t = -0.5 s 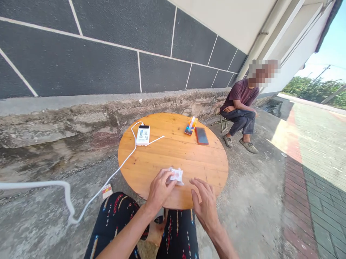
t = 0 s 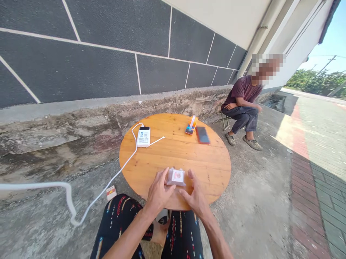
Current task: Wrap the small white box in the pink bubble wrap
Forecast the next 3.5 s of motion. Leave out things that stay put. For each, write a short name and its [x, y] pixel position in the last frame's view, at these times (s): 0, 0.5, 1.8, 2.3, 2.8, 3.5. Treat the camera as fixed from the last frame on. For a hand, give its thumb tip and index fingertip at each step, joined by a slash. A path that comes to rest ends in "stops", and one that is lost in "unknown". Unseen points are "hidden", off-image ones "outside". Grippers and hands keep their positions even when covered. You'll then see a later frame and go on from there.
small white box in pink bubble wrap: [176, 177] [179, 171] [180, 164] stops
left hand: [171, 184]/[169, 166] [174, 175]/[175, 156] [163, 180]/[170, 178] [164, 181]/[170, 179] [164, 181]/[170, 180] [164, 183]/[169, 182]
right hand: [182, 188]/[190, 170] [181, 176]/[185, 160] [190, 185]/[189, 178] stops

